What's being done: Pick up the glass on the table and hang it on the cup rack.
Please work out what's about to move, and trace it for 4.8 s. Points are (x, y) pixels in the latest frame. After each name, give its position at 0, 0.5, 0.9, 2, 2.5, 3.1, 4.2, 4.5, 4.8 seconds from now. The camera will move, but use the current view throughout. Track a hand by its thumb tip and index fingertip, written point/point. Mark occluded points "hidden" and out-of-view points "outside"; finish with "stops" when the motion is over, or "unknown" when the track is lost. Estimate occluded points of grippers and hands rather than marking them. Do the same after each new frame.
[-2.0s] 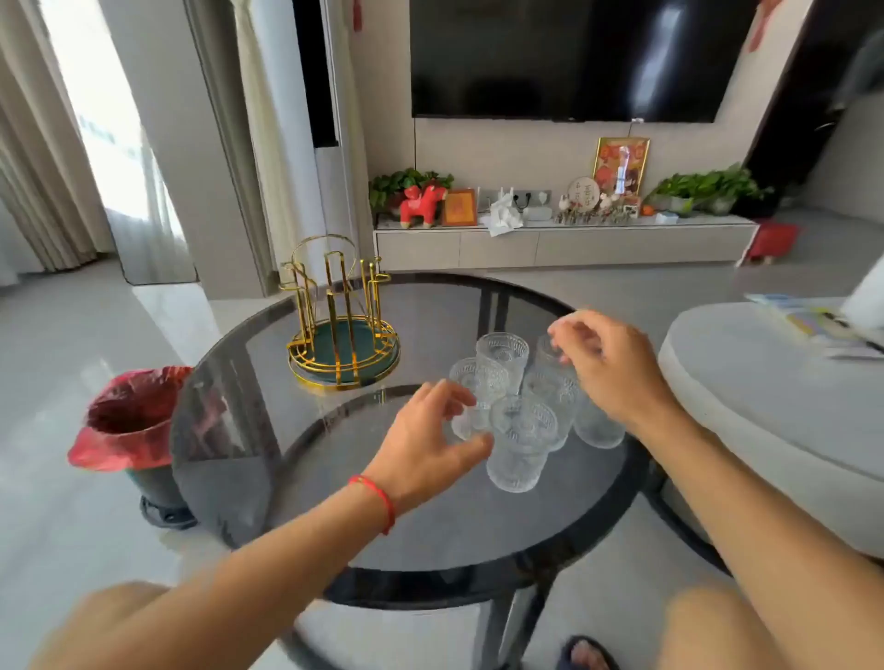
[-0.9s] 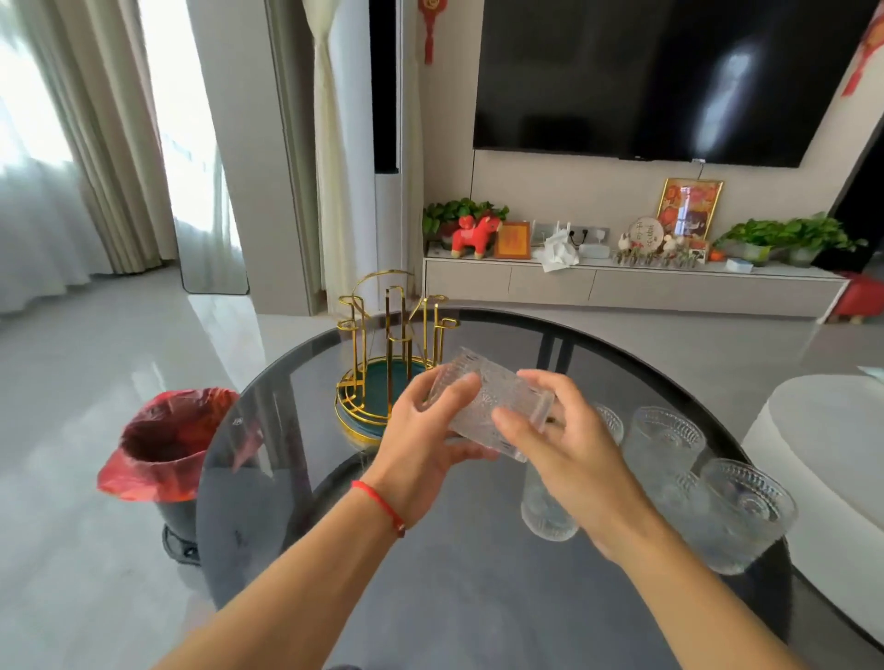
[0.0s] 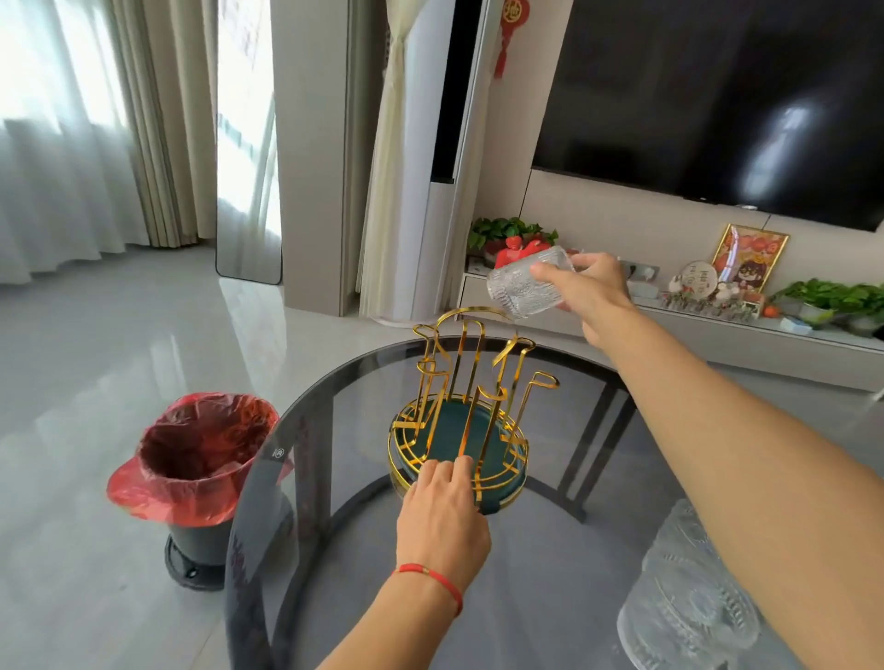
clear ribbed glass: (529, 282) (473, 351) (467, 350) (475, 355) stops
clear ribbed glass: (687, 616) (687, 616) (687, 616) (660, 602) (616, 526) (589, 390) (425, 351) (419, 361) (421, 358)
left hand: (469, 499)/(472, 457) (479, 504)/(467, 450) (477, 498)/(465, 451) (713, 628)/(637, 535) (623, 540)/(572, 498) (471, 501)/(483, 471) (477, 498)/(476, 462) (475, 496)/(478, 460) (478, 499)/(481, 475)
right hand: (528, 267)/(562, 262) (479, 355)/(470, 312) (487, 349)/(471, 303) (752, 529)/(726, 523) (662, 514)/(622, 500) (626, 376)/(637, 346) (409, 332)/(438, 306) (408, 346)/(435, 323) (477, 376)/(476, 327)

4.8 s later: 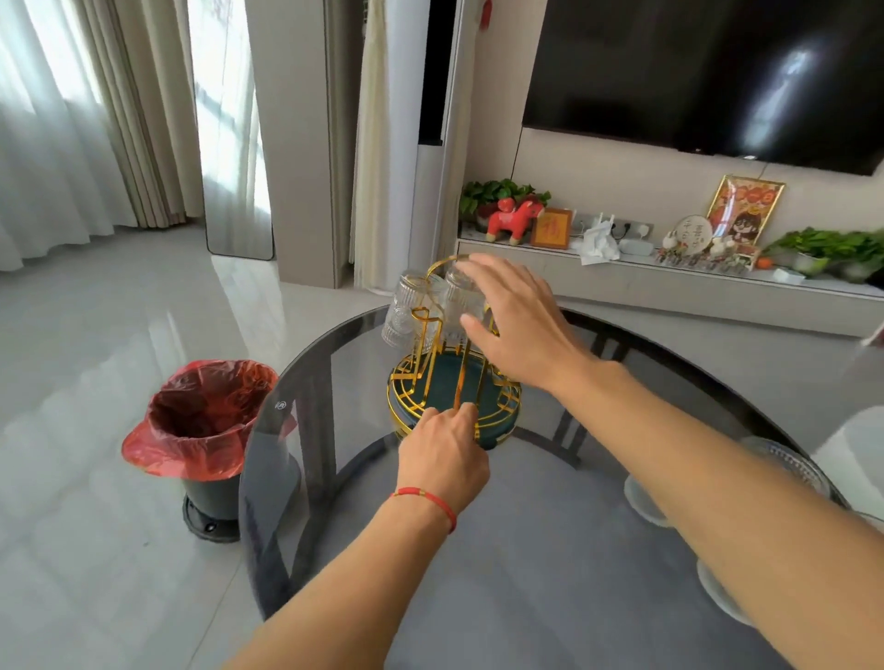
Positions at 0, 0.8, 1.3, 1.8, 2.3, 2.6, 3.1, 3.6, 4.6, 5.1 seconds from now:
clear ribbed glass: (648, 501) (668, 470) (617, 484) (599, 462) (609, 370) (580, 264) (522, 293) (505, 317) stops
clear ribbed glass: (722, 593) (722, 593) (722, 593) (722, 593) (722, 593) (722, 593) (722, 593) (722, 593) (722, 593) (696, 546)
left hand: (469, 433)/(472, 412) (704, 499)/(655, 408) (671, 489)/(596, 434) (603, 427)/(580, 434) (514, 475)/(503, 429) (496, 461)/(493, 436) (500, 448)/(489, 433) (494, 450)/(488, 445) (802, 645)/(750, 516) (766, 588)/(701, 486)
right hand: (462, 317)/(459, 271) (790, 471)/(776, 444) (732, 469)/(716, 437) (652, 447)/(603, 450) (639, 340)/(635, 343) (589, 225)/(620, 222) (501, 280)/(530, 245) (492, 311)/(499, 275) outside (850, 483)/(838, 460)

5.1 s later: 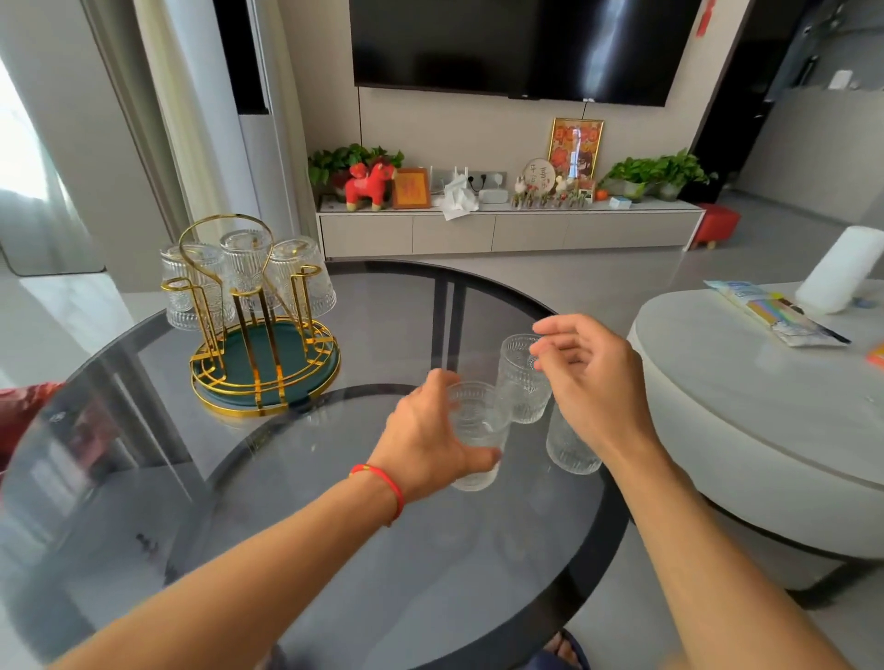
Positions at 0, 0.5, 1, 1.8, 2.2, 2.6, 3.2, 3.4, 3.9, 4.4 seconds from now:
clear ribbed glass: (474, 435) (357, 390) (386, 390) (213, 258) (217, 307) (180, 318) (166, 310) stops
clear ribbed glass: (572, 441) (572, 441) (572, 441) (572, 441) (572, 441) (572, 441) (572, 441) (572, 441) (601, 406) (523, 416)
left hand: (504, 449)/(463, 384) (357, 388)/(316, 354) (267, 425)/(272, 380) (290, 437)/(284, 372) (275, 436)/(263, 389) (254, 436)/(233, 394) (297, 435)/(271, 398) (422, 451)/(418, 398) (627, 436)/(584, 369) (543, 406)/(503, 337)
right hand: (547, 349)/(537, 333) (395, 376)/(378, 392) (388, 368)/(379, 377) (153, 229)/(193, 177) (165, 296)/(194, 246) (133, 281)/(174, 259) (402, 392)/(385, 387) (456, 373)/(440, 364) (628, 362)/(619, 345) (592, 363)/(576, 355)

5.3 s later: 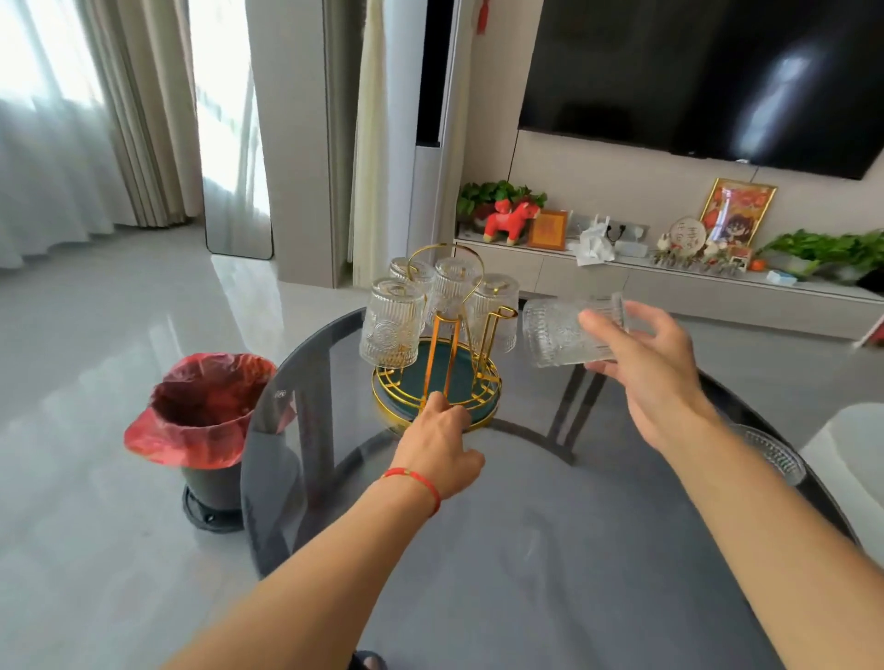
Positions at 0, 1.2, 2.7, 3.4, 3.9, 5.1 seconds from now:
clear ribbed glass: (573, 332) (495, 341) (502, 344) stops
clear ribbed glass: (767, 456) (767, 456) (649, 492) (543, 422) (473, 297) (458, 350)
left hand: (476, 449)/(467, 427) (479, 438)/(471, 428) (682, 503)/(625, 427) (449, 441)/(453, 417) (461, 477)/(464, 448) (466, 466)/(465, 450)
right hand: (582, 312)/(616, 297) (500, 351)/(525, 288) (708, 482)/(693, 491) (558, 410)/(566, 377) (462, 266)/(485, 233) (519, 397)/(518, 344)

